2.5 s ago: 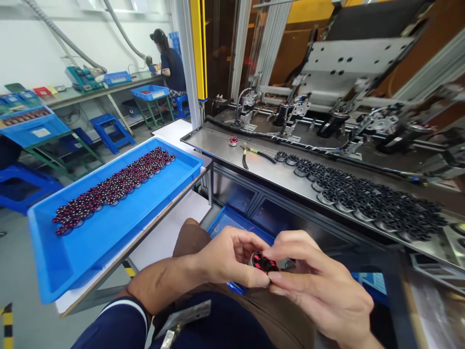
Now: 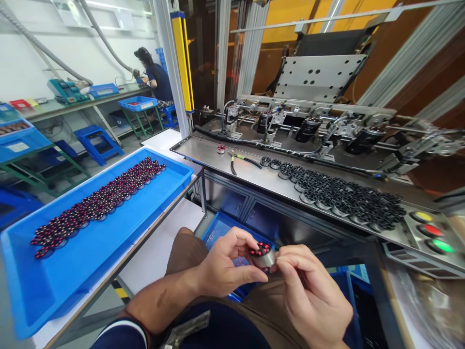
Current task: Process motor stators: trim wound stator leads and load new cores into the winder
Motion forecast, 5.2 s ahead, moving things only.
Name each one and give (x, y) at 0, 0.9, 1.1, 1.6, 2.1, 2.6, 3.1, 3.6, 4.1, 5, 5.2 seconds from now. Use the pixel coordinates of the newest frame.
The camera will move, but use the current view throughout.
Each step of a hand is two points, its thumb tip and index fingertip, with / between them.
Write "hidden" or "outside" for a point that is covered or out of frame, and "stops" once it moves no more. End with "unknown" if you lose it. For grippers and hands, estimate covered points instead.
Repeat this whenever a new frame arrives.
red-wound stator: (263, 256) (257, 260) (256, 257) (255, 257) (255, 255) (255, 261) (253, 253) (257, 254) (259, 250) (261, 258) (257, 244)
left hand: (265, 279)/(255, 247) (259, 272)/(261, 250) (250, 272)/(253, 248) (255, 270)/(258, 246) (258, 272)/(256, 243) (246, 232)/(263, 269) (244, 229)/(263, 260) (244, 239)/(252, 236) (255, 262)/(243, 231) (262, 269)/(263, 245) (260, 263)/(251, 238)
right hand: (279, 255)/(275, 268) (267, 245)/(264, 262) (272, 252)/(268, 265) (280, 268)/(295, 237) (269, 258)/(264, 261) (270, 250)/(265, 260) (272, 247)/(267, 258) (278, 242)/(271, 255) (282, 237)/(277, 256) (284, 244)/(278, 255) (280, 245)/(277, 261)

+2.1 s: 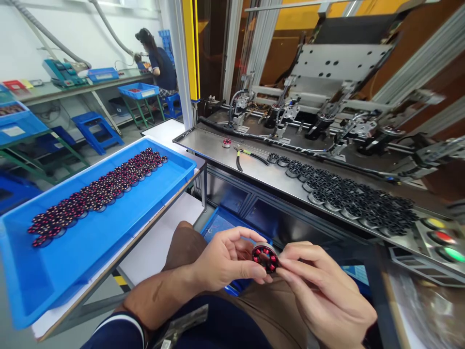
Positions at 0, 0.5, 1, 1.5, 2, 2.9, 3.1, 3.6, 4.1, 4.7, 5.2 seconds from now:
red-wound stator: (265, 258) (266, 265) (264, 257) (269, 259) (271, 254) (273, 263) (269, 247) (263, 241) (269, 253) (265, 255) (266, 257)
left hand: (269, 277)/(264, 244) (257, 234)/(272, 272) (255, 231)/(273, 263) (255, 242)/(261, 237) (268, 267)/(252, 232) (275, 274)/(272, 247) (271, 268)/(261, 240) (264, 264)/(256, 242) (277, 276)/(270, 239) (275, 275)/(274, 243) (265, 263)/(284, 242)
right hand: (280, 262)/(276, 267) (283, 255)/(279, 266) (287, 252)/(281, 263) (294, 247)/(286, 261) (298, 242)/(292, 262) (299, 249)/(294, 262) (295, 250)/(291, 267) (288, 250)/(256, 260) (266, 260)/(275, 247) (288, 260)/(286, 274) (266, 274)/(273, 272)

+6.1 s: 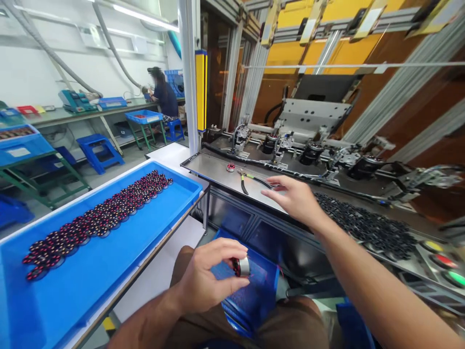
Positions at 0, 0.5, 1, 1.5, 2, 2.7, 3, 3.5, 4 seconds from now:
red-wound stator: (241, 266) (215, 248) (231, 257) (237, 262) (255, 265) (254, 268) (256, 274) (257, 275) (259, 282)
green-handled cutting pliers: (246, 177) (246, 180) (253, 183) (273, 187) (276, 306) (271, 303) stops
left hand: (250, 284)/(250, 259) (221, 260)/(218, 235) (237, 272)/(237, 256) (243, 274)/(241, 253) (262, 276)/(260, 258) (262, 281)/(260, 262) (264, 288)/(263, 266) (265, 294)/(264, 263) (267, 304)/(263, 267)
right hand: (260, 191)/(262, 182) (243, 185)/(248, 177) (251, 188)/(256, 182) (269, 195)/(264, 187) (268, 319)/(267, 282) (271, 319)/(270, 285) (272, 315)/(272, 277) (275, 315)/(277, 281) (271, 313)/(267, 275)

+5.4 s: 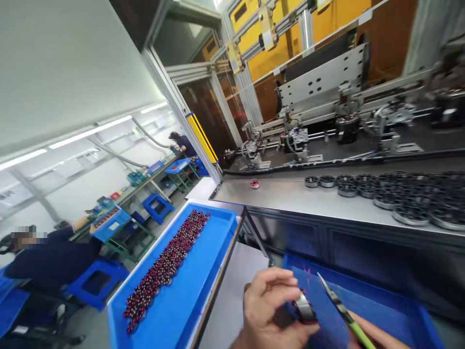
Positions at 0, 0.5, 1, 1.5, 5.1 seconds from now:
red-wound stator: (303, 307) (286, 298) (283, 302) (287, 305) (149, 304)
left hand: (303, 324)/(286, 286) (282, 301)/(283, 298) (278, 303)/(278, 310) (283, 308)/(280, 310) (155, 293)/(153, 288)

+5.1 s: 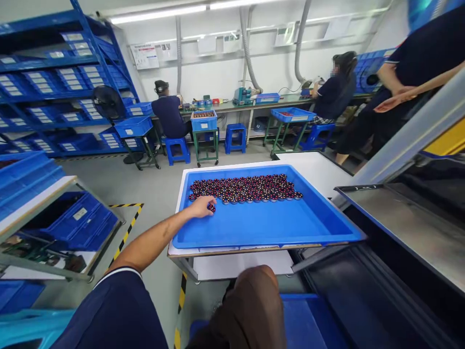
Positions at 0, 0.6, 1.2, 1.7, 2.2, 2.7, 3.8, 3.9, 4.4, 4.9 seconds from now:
left hand: (219, 206)/(219, 201) (238, 198)/(242, 190) outside outside unknown

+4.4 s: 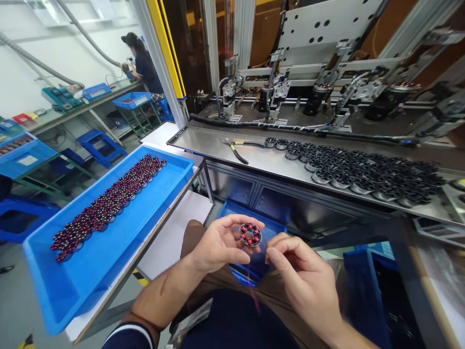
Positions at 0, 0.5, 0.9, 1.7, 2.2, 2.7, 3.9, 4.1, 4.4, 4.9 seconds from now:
red-wound stator: (250, 235) (251, 249) (244, 249) (249, 247) (249, 246) (250, 249) (261, 252) (260, 246) stops
left hand: (255, 263)/(256, 225) (261, 259)/(256, 234) (253, 257)/(251, 235) (255, 257)/(256, 232) (254, 261)/(257, 233) (256, 267)/(258, 235) (273, 287)/(256, 234) (258, 275)/(256, 230) (247, 252)/(254, 232) (226, 249)/(236, 222)
right hand: (269, 246)/(271, 259) (268, 239)/(264, 251) (265, 234)/(261, 248) (269, 244)/(266, 255) (266, 250)/(261, 255) (262, 262)/(261, 252) (274, 255)/(267, 260) (277, 248)/(269, 257) (276, 245)/(268, 255) (274, 243)/(268, 254)

